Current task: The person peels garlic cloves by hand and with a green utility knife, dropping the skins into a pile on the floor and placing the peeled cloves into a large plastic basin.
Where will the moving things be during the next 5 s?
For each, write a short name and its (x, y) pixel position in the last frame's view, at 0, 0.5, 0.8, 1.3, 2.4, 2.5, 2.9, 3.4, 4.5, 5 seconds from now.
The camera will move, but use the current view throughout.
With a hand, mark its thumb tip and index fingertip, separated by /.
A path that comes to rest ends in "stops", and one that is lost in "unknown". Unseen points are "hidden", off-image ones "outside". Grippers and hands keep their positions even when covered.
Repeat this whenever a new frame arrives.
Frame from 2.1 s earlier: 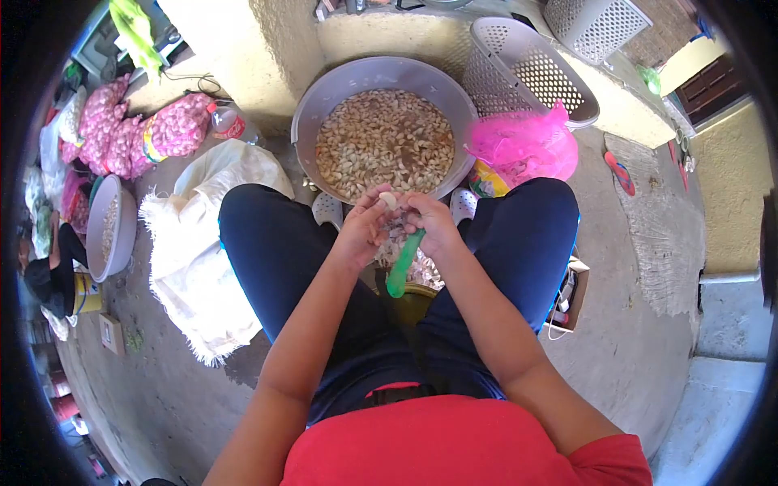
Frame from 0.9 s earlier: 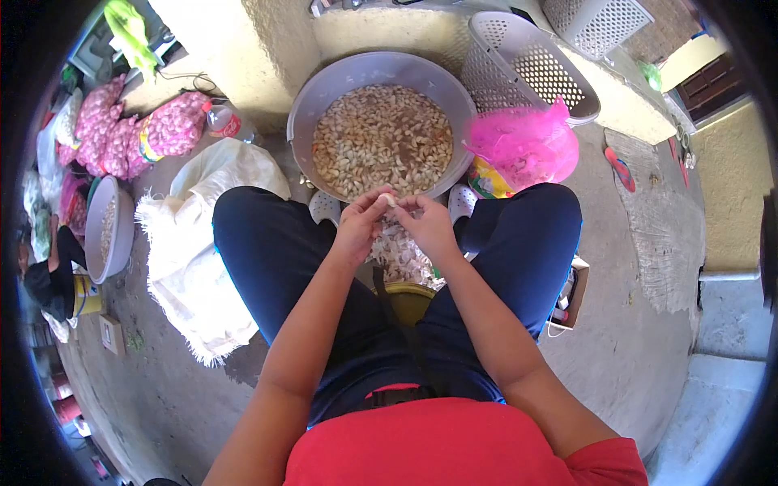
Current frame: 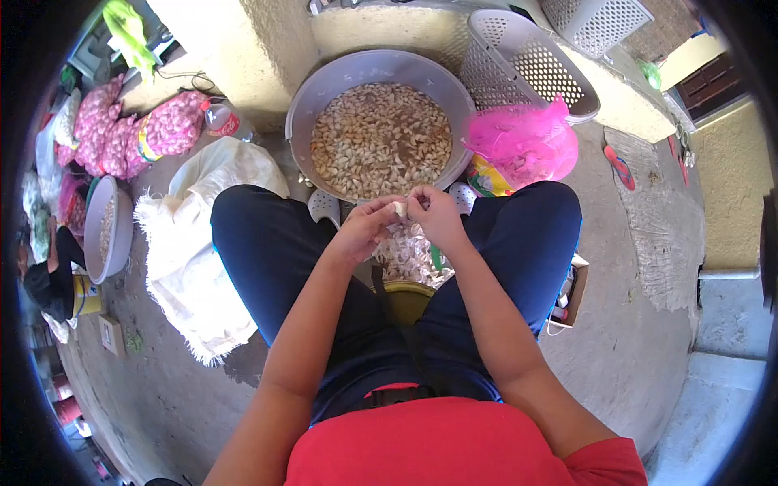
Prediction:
green utility knife: (435, 253) (439, 248) (437, 246) (445, 258) (496, 149) (480, 193) (423, 245) (438, 222) (424, 211) (424, 212)
garlic clove: (399, 209) (400, 212) (397, 212) (373, 204) hidden hidden hidden hidden hidden hidden
garlic clove: hidden hidden hidden hidden hidden hidden (380, 206) (392, 197) (400, 200) (401, 202)
left hand: (396, 207)/(404, 202) (395, 211)/(405, 200) (388, 206)/(398, 198) (369, 191)/(378, 189) (374, 220)/(368, 209) (373, 223)/(367, 209) (380, 207)/(375, 196) (387, 196)/(390, 189) (390, 199)/(400, 196) (393, 202)/(400, 198)
right hand: (407, 202)/(411, 202) (413, 197)/(417, 199) (420, 191)/(422, 192) (412, 210)/(415, 210) (505, 82)/(503, 88) (459, 126)/(454, 130) (400, 247)/(396, 230) (413, 196)/(413, 197) (396, 212)/(406, 202) (397, 212)/(406, 207)

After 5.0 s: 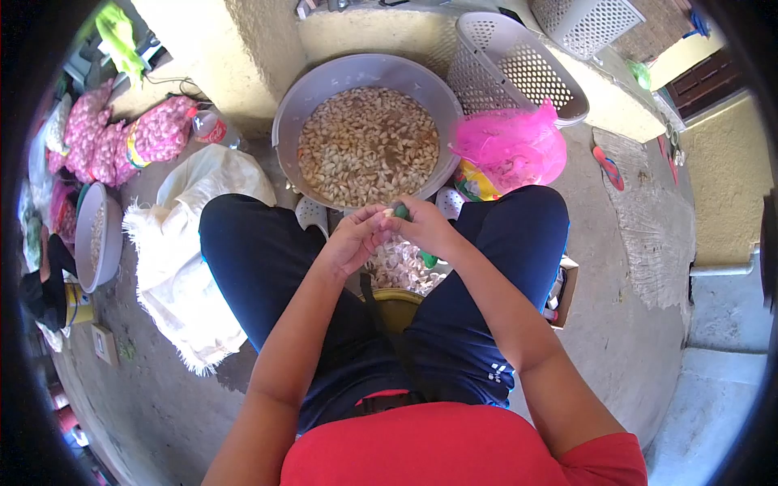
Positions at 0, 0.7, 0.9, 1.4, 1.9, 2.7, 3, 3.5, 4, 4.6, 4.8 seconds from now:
green utility knife: (410, 222) (406, 220) (405, 219) (398, 223) (403, 231) (417, 219) (418, 218) (419, 236) stops
garlic clove: (387, 213) (386, 209) (385, 207) (379, 204) (369, 198) (387, 209) (389, 210) stops
left hand: (378, 212)/(386, 208) (378, 212)/(383, 207) (378, 210)/(382, 204) (372, 207)/(373, 203) (361, 199)/(363, 200) (381, 212)/(383, 208) (385, 212)/(387, 209) (383, 208)/(386, 209) (375, 202)/(380, 198) (388, 211)/(389, 209) (390, 214)/(392, 216)
right hand: (383, 223)/(392, 217) (383, 217)/(392, 223) (383, 215)/(391, 220) (379, 226)/(395, 218) (387, 235)/(399, 231) (388, 217)/(395, 209) (391, 219)/(400, 213) (388, 214)/(395, 216) (392, 206)/(395, 207) stops

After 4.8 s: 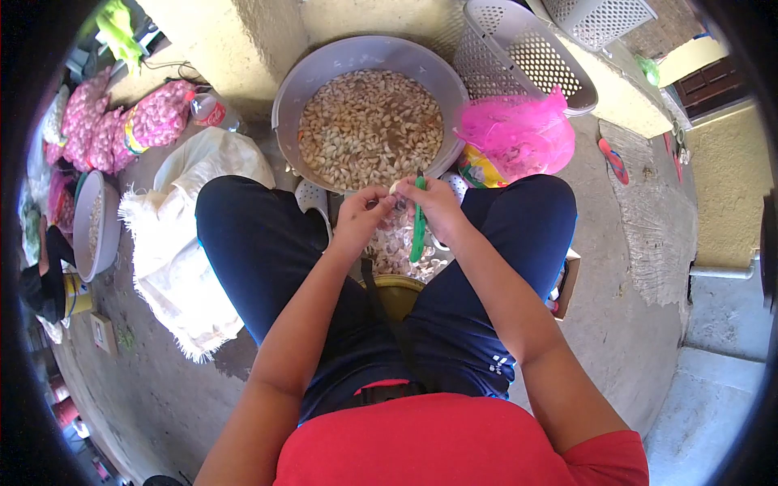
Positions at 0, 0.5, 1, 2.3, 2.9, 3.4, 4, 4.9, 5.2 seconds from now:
green utility knife: (419, 221) (417, 222) (415, 200) (418, 225) (420, 234) (423, 229) (511, 131) (415, 210) (402, 218)
left hand: (393, 198)/(394, 200) (388, 206)/(387, 208) (387, 196)/(388, 196) (388, 197)/(386, 201) (383, 196)/(381, 194) (368, 183)/(367, 190) (376, 191)/(374, 197) (361, 192)/(376, 187) (371, 191)/(377, 185)
right hand: (400, 187)/(398, 189) (394, 195)/(392, 193) (394, 199)/(398, 191) (402, 186)/(394, 185) (400, 197)/(392, 194) (409, 184)/(403, 184) (528, 96)/(522, 93) (407, 219)/(404, 209) (399, 227)/(399, 213)

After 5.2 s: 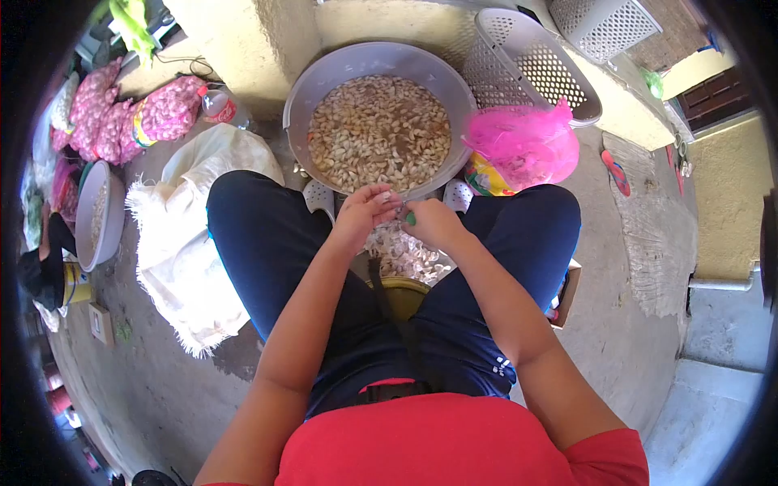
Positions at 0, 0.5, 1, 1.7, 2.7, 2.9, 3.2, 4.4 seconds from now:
green utility knife: (411, 220) (421, 205) (429, 211) (429, 228) (425, 229) (428, 228) stops
garlic clove: (384, 197) (387, 194) (396, 193) (399, 198) stops
left hand: (383, 192)/(388, 187) (382, 186)/(392, 196) (389, 188)/(398, 191) (397, 204)/(393, 201) (395, 205)/(392, 203) (398, 206)/(394, 202) (396, 212)/(391, 208) (403, 204)/(400, 207)
right hand: (408, 229)/(408, 215) (398, 201)/(398, 189) (404, 195)/(408, 191) (405, 198)/(404, 195) stops

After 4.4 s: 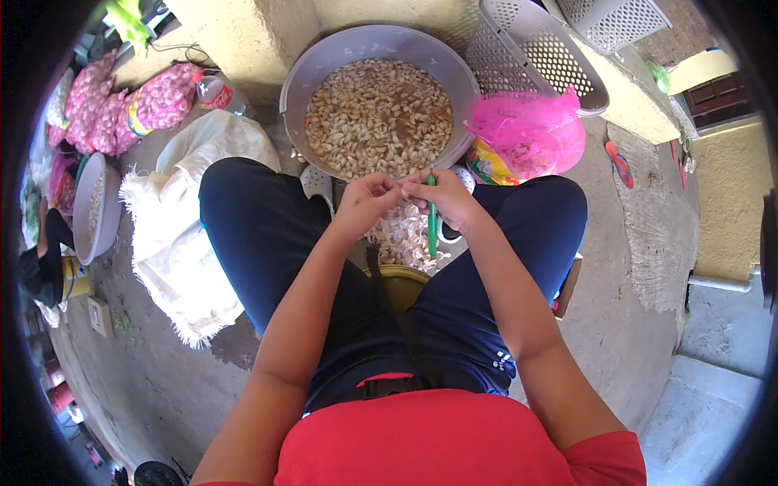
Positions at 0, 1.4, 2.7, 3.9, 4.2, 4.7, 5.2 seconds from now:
left hand: (402, 191)/(399, 195) (388, 186)/(385, 194) (394, 186)/(398, 195) (388, 178)/(390, 185) (386, 175)/(387, 179) (393, 188)/(391, 189) (392, 188)/(392, 190)

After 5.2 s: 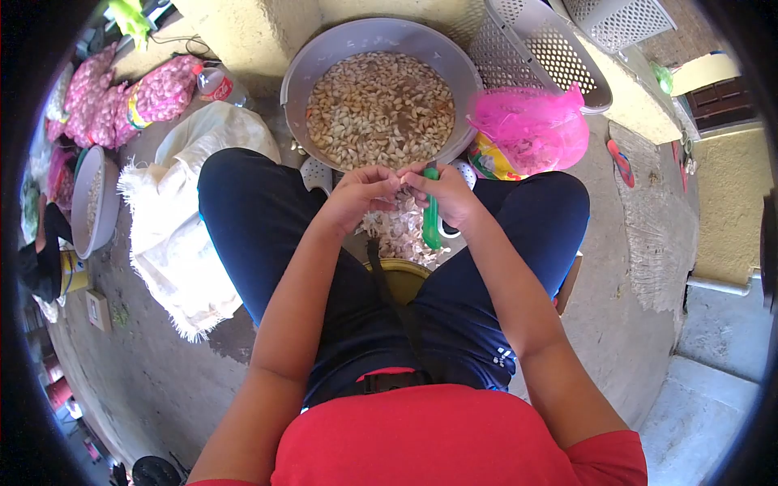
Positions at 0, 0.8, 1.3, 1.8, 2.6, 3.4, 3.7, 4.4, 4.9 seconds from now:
green utility knife: (432, 210) (428, 214) (472, 187) (485, 132) (440, 58) (453, 57) (447, 53) stops
left hand: (394, 180)/(395, 183) (390, 172)/(388, 173) (386, 165)/(381, 166) (396, 185)/(390, 184) (417, 139)/(412, 136) (377, 135)/(378, 128) (384, 141)/(384, 139) (404, 164)/(398, 149) (405, 141)/(407, 145)
right hand: (408, 175)/(402, 175) (405, 176)/(400, 172) (450, 130)/(446, 129) (461, 91)/(455, 92) (426, 57)/(425, 58) (438, 53)/(438, 53) (434, 49)/(432, 48) (429, 45)/(424, 43) (432, 49)/(428, 49)

